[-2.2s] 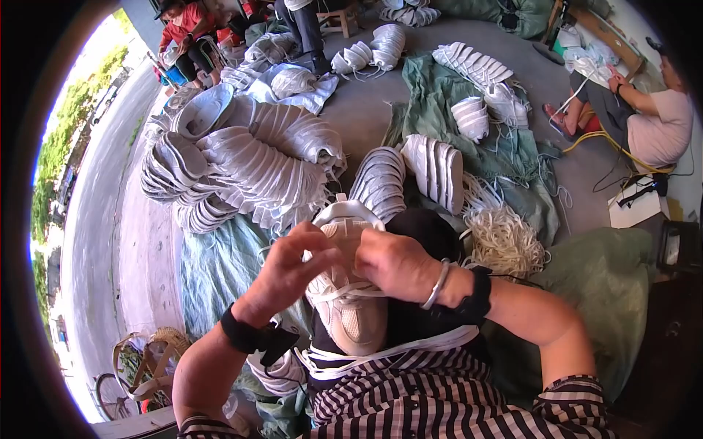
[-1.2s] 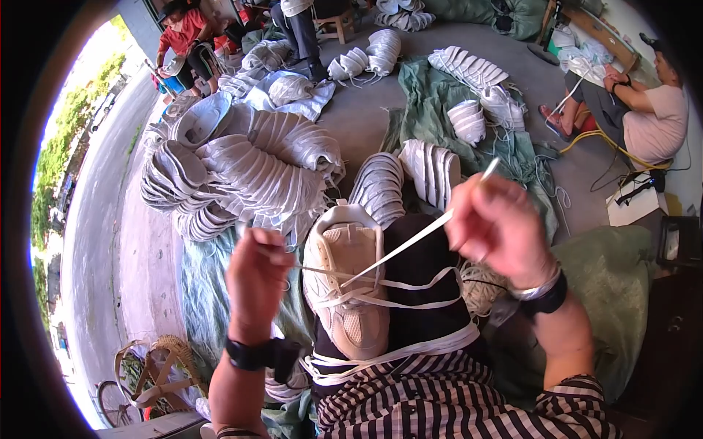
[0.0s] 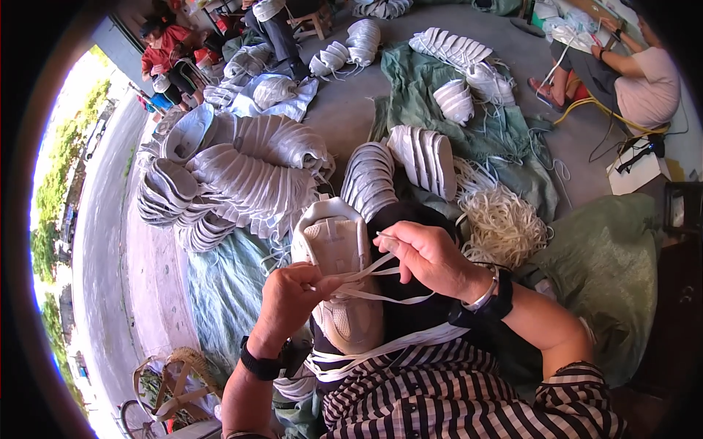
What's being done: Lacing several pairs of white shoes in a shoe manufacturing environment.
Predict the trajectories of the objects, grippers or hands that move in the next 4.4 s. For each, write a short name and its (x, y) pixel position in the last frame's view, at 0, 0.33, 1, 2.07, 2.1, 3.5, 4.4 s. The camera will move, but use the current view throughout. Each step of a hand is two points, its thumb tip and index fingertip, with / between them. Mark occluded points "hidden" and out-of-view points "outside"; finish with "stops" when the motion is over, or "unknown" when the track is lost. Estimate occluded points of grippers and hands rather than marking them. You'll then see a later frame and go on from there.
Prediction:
left hand: (336, 283)/(324, 290) (325, 287)/(317, 297) (306, 283)/(295, 285) (200, 251)/(201, 254) (193, 254)/(194, 256) (323, 285)/(319, 280) (303, 288)/(313, 281)
right hand: (386, 251)/(386, 257) (434, 184)/(431, 199) (379, 286)/(384, 299) (392, 277)/(396, 283) (387, 282)/(390, 286) (389, 279)/(391, 275) (381, 261)/(387, 259)

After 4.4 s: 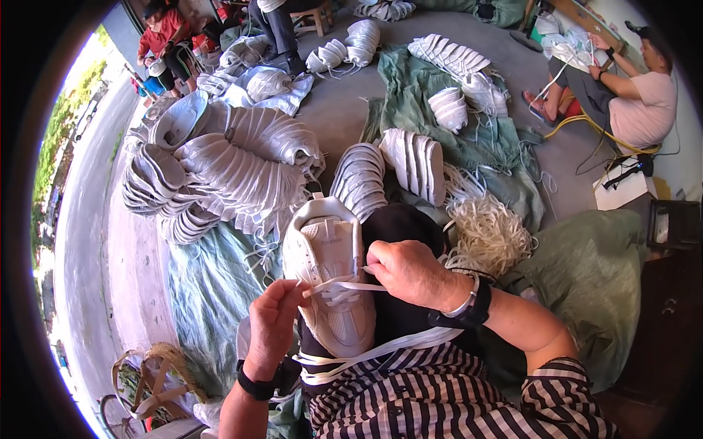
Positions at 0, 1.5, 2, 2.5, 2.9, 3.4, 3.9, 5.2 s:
white flat shoelace: (338, 286) (329, 291) (327, 289) (341, 284) (348, 284) (370, 269) (376, 269) (367, 272)
left hand: (292, 288)/(302, 281) (307, 292)/(313, 274) (315, 280)/(312, 276) (318, 267)/(318, 263) (326, 272)/(323, 265) (342, 281)/(343, 273) (347, 270)/(343, 258) (360, 261)/(366, 249)
right hand: (373, 264)/(378, 262) (350, 262)/(352, 257) (343, 270)/(341, 260) (364, 213)/(362, 223) (357, 224)/(360, 228) (382, 226)/(376, 213) (381, 222)/(379, 215) (365, 238)/(366, 231)

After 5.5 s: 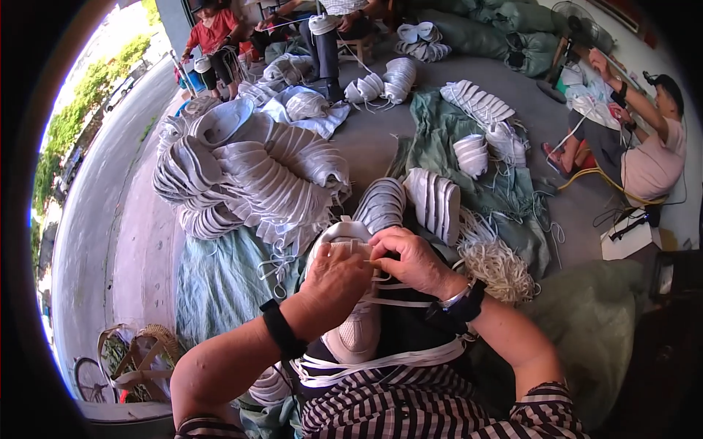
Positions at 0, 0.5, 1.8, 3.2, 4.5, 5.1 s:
white flat shoelace: (376, 296) (379, 299) (357, 306) (361, 292) stops
left hand: (355, 285)/(362, 272) (363, 286)/(368, 275) (347, 285)/(349, 279) (196, 270)/(211, 273) (329, 292)/(325, 265) (301, 277)/(302, 275)
right hand: (375, 263)/(377, 258) (373, 273)/(371, 268) (374, 279)/(374, 275) (551, 250)/(541, 251) (443, 268)/(443, 269) (397, 317)/(390, 303)

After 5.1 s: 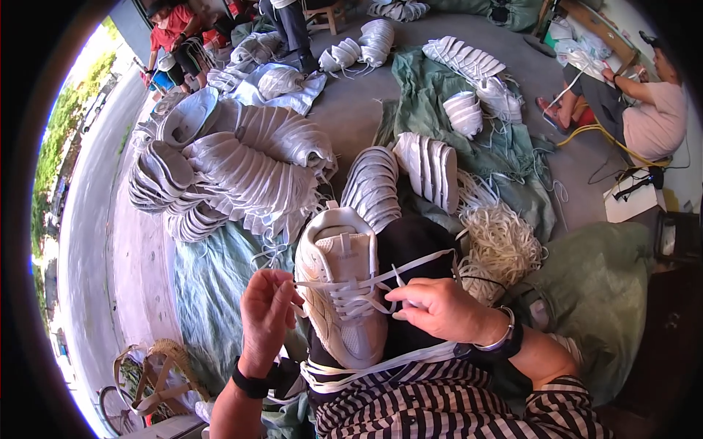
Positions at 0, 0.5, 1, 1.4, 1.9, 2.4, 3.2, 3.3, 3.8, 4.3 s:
white flat shoelace: (353, 291) (347, 291) (347, 287) (350, 293) (348, 292) (350, 295) (347, 294) (349, 290) (346, 295) (371, 279)
left hand: (287, 282)/(288, 278) (261, 266)/(267, 259) (196, 268)/(198, 255) (248, 286)/(250, 270) (288, 290)/(292, 276) (323, 309)/(326, 316) (322, 286)/(317, 294) (324, 286)/(317, 283) (309, 297)/(320, 280) (361, 290)/(363, 278)
right hand: (401, 313)/(390, 298) (397, 319)/(398, 314) (396, 279)/(398, 271) (495, 247)/(488, 233) (386, 281)/(398, 280) (390, 280)/(391, 277) (390, 279)/(386, 275) (387, 269)/(384, 265) (378, 271)/(374, 264) (373, 154)/(367, 165)

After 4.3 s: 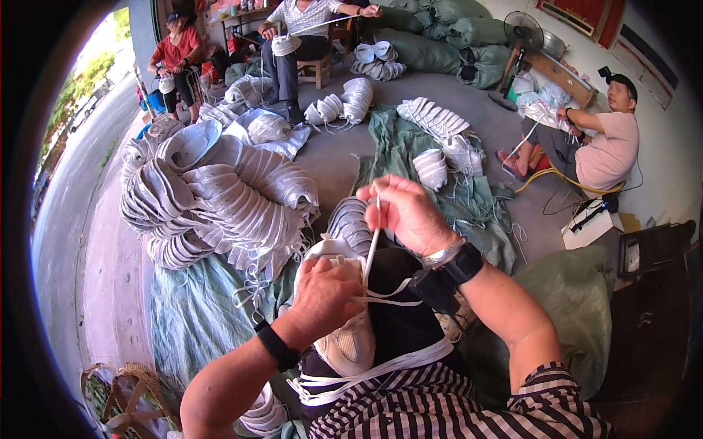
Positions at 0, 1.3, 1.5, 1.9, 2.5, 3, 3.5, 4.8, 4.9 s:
white flat shoelace: (367, 293) (343, 310) (339, 313) (348, 291) (352, 290) (367, 289) stops
left hand: (356, 306)/(357, 296) (319, 307)/(325, 294) (319, 307)/(320, 289) (332, 308)/(334, 296) (324, 314)/(316, 307) (355, 282)/(356, 270) (305, 250)/(317, 256) (334, 313)/(359, 299) (336, 314)/(359, 301)
right hand: (373, 192)/(368, 200) (344, 289)/(339, 283) (336, 296)/(325, 288) (366, 252)/(368, 249) (421, 250)/(423, 265) (629, 156)/(630, 156) (591, 182)/(585, 186) (543, 225)/(539, 232) (543, 224)/(539, 231)

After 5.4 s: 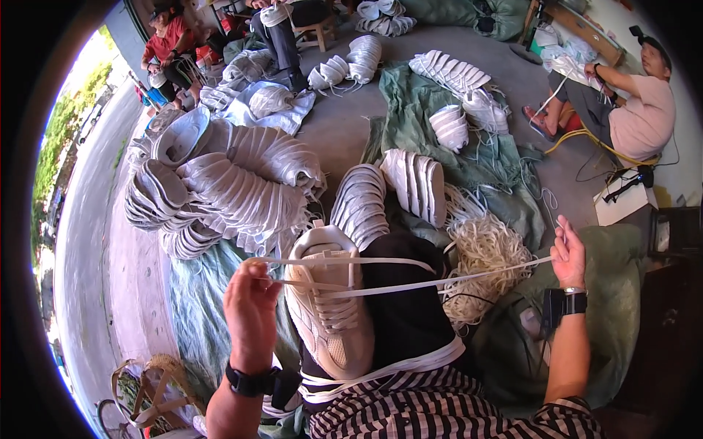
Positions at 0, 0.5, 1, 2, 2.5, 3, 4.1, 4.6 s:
white sneaker upper: (332, 302) (332, 302) (332, 302) (329, 304) (330, 302) (329, 307) (323, 309) (329, 360)
white flat shoelace: (343, 294) (332, 297) (337, 296) (340, 300) (339, 299) (339, 306) (332, 303) (266, 359)
left hand: (243, 268)/(252, 273) (131, 299)/(135, 296) (292, 295)/(299, 300) (309, 297)/(311, 308) (312, 286)/(303, 291) (303, 313)/(318, 289) (315, 319)/(305, 294) (347, 309)/(352, 278)
right hand: (570, 223)/(559, 217) (383, 273)/(380, 270) (367, 278)/(374, 275) (369, 282)/(365, 278) (367, 280)/(363, 273) (374, 285)/(375, 281) (362, 175)/(361, 177) (287, 335)/(276, 324)

